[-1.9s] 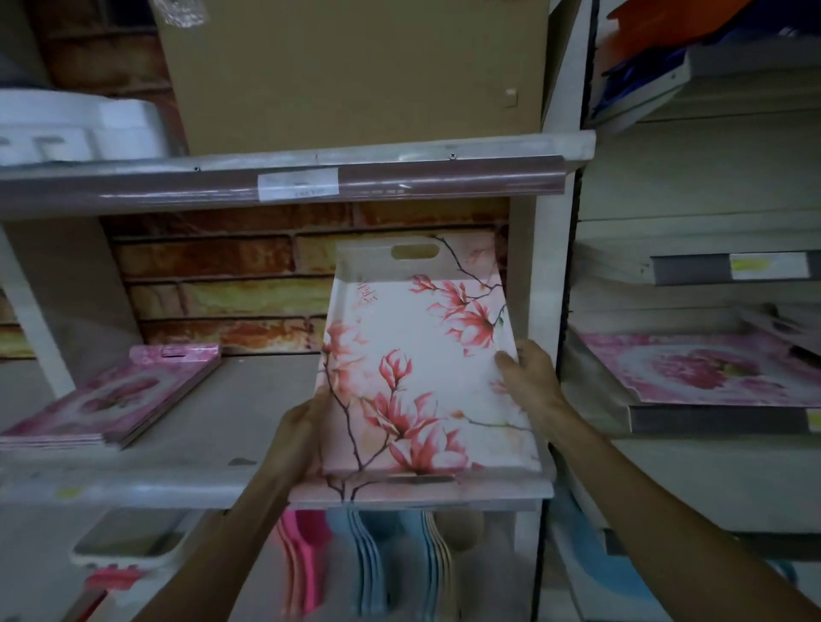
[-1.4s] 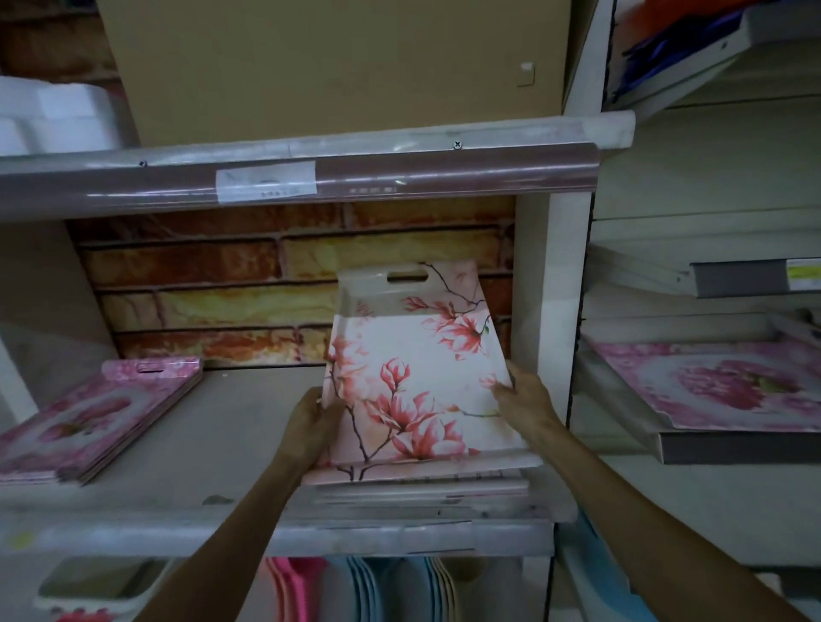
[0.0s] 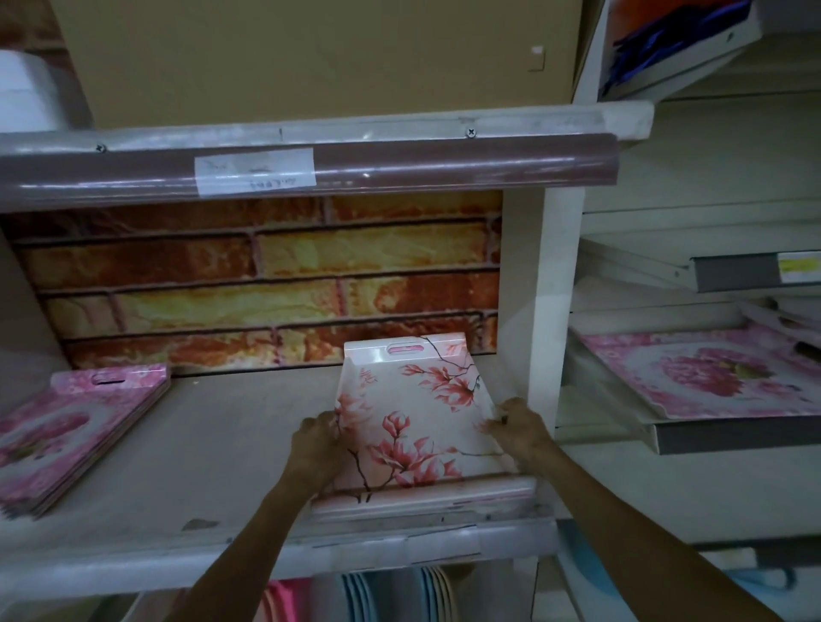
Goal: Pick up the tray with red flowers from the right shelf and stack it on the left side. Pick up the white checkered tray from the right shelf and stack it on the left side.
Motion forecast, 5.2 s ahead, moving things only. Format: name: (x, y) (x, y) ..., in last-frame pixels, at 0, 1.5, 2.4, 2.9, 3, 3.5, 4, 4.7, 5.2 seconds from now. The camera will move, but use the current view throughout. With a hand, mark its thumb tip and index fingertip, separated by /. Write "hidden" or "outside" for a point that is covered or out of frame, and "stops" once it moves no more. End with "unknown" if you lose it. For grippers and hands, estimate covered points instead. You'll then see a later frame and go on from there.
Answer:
white tray with red magnolia flowers: (414, 425) (570, 422) stops
white checkered floral tray: (792, 319) (792, 319) outside outside outside outside outside outside outside
left hand: (344, 431)/(336, 423) outside outside outside outside outside outside outside outside
right hand: (482, 420)/(495, 414) outside outside outside outside outside outside outside outside

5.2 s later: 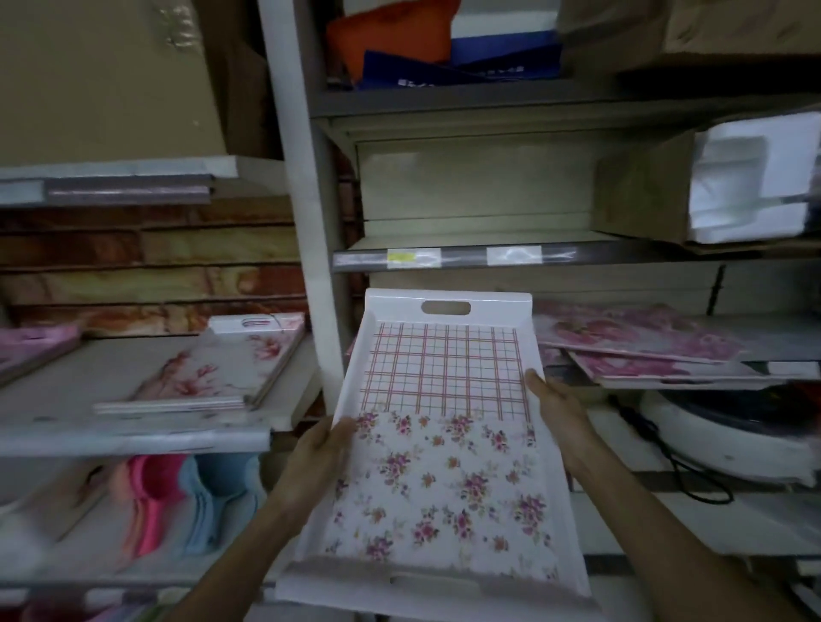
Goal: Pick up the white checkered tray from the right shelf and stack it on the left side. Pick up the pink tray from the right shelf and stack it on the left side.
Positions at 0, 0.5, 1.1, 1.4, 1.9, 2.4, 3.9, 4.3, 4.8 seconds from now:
white checkered floral tray: (443, 433) (252, 434) (161, 389) (180, 348) (213, 341) (231, 368) (252, 355) stops
left hand: (353, 414)/(363, 421) (123, 442)/(146, 441) (31, 395)/(52, 401) (83, 347)/(81, 348) (128, 339)/(134, 328) (152, 362)/(162, 354) (246, 318)/(254, 316) (385, 316)/(393, 312) (480, 305)/(485, 322)
right hand: (526, 372)/(513, 376) (321, 358)/(308, 365) (212, 363)/(220, 348) (228, 334)/(231, 315) (251, 331)/(251, 317) (263, 356)/(258, 356) (348, 340)/(344, 344) (490, 365)/(483, 370) (553, 349)/(542, 353)

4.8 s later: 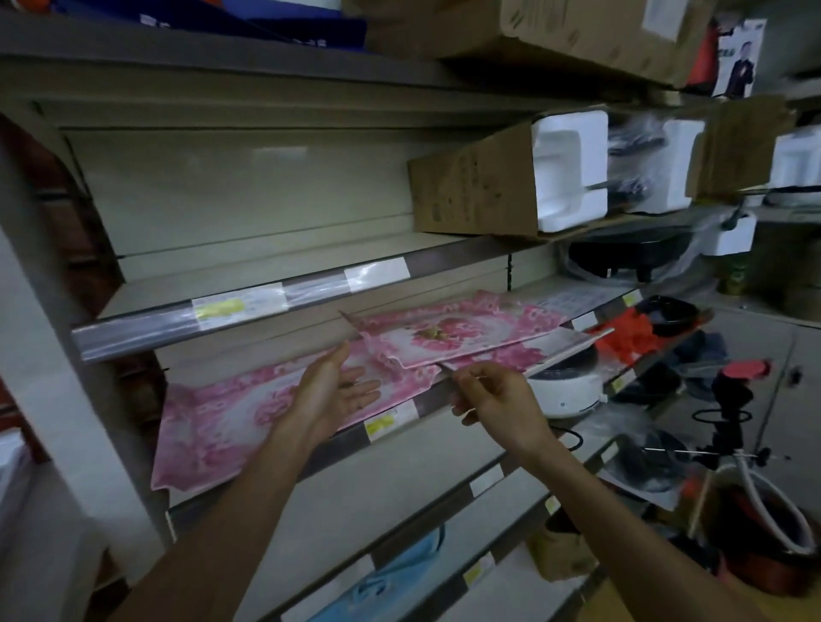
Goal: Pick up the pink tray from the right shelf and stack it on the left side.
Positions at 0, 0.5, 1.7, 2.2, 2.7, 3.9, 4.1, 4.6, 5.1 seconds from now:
pink peony tray: (455, 330) (452, 329) (505, 360) (515, 481) (368, 568) outside outside outside outside
left hand: (353, 343)/(358, 360) (402, 336)/(397, 336) (377, 383)/(385, 379) (362, 495)/(371, 502) outside unknown
right hand: (464, 375)/(452, 383) (484, 325)/(478, 330) (612, 336)/(605, 332) (677, 369)/(644, 389) (511, 382)/(476, 408) outside outside outside outside

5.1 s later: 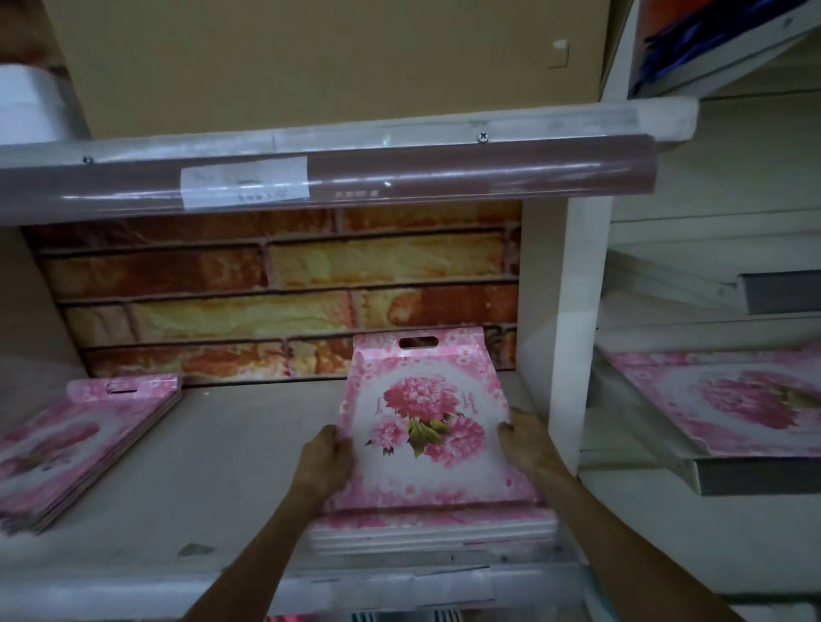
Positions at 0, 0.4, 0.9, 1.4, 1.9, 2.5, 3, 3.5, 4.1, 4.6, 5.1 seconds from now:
pink peony tray: (750, 400) (750, 400) (750, 400) (750, 400) (750, 400) (802, 391) (806, 389) outside outside outside (492, 491)
left hand: (343, 436)/(342, 446) (345, 443)/(346, 443) (345, 442)/(346, 434) (467, 412)/(482, 415) (692, 434)/(710, 424) (747, 431)/(767, 427) outside outside (797, 609)/(791, 603) outside (350, 596)/(381, 610)
right hand: (507, 424)/(493, 422) (509, 429)/(496, 427) (505, 429)/(503, 441) (669, 437)/(657, 442) outside outside outside outside outside outside (709, 571)/(671, 536)

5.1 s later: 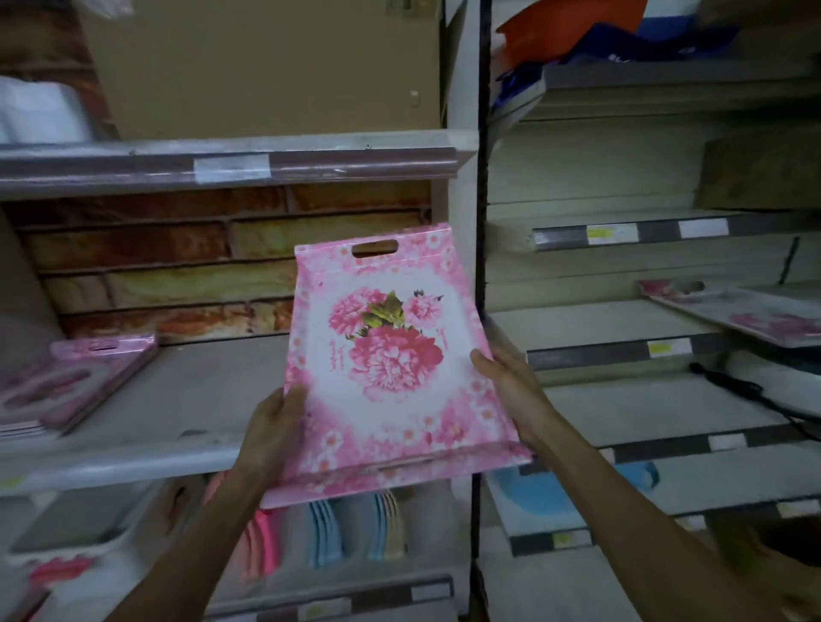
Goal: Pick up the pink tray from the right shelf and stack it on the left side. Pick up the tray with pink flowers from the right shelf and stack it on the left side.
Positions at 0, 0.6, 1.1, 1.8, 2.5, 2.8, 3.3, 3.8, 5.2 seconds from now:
pink peony tray: (387, 357) (351, 308) (353, 335) (359, 355) stops
white tray with pink orchids: (750, 314) (750, 314) (750, 314) (750, 314) (750, 314) (750, 314) (750, 314) (775, 301) (751, 310)
left hand: (300, 383)/(318, 400) (290, 331)/(276, 330) (294, 351)/(287, 350) (298, 369)/(293, 366) (402, 290)/(413, 286) (521, 288)/(537, 283) (726, 319)/(736, 316) outside (808, 300)/(818, 290)
right hand: (471, 354)/(464, 350) (421, 314)/(415, 305) (406, 346)/(404, 341) (408, 358)/(407, 355) (549, 303)/(541, 308) (699, 314)/(686, 319) outside outside (808, 295)/(800, 305)

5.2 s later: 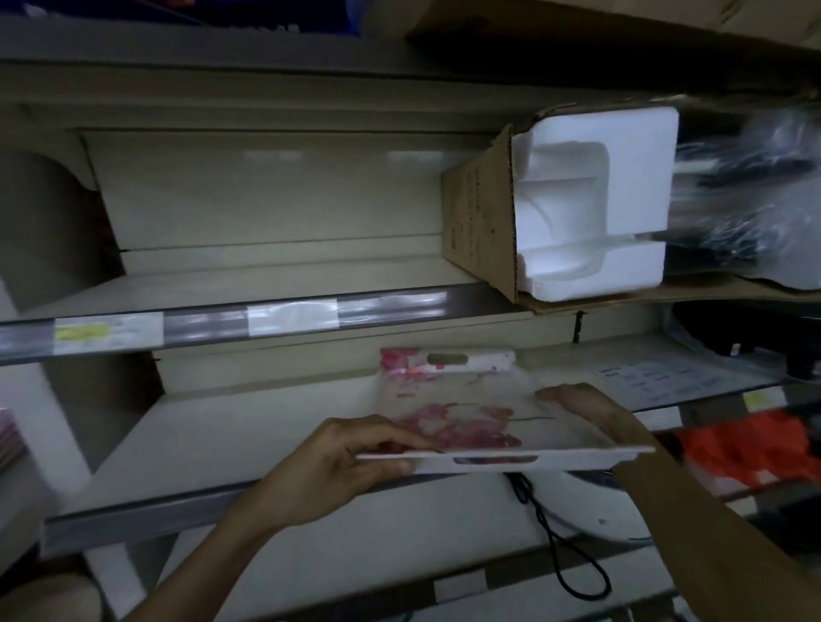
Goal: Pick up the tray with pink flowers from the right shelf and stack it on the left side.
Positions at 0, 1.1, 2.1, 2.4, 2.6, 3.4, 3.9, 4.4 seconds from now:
white tray with pink orchids: (472, 413) (303, 552) outside outside outside outside outside outside
left hand: (412, 463)/(432, 443) (140, 597)/(157, 612) unknown
right hand: (534, 395)/(538, 403) (399, 473)/(390, 476) outside outside outside outside outside outside

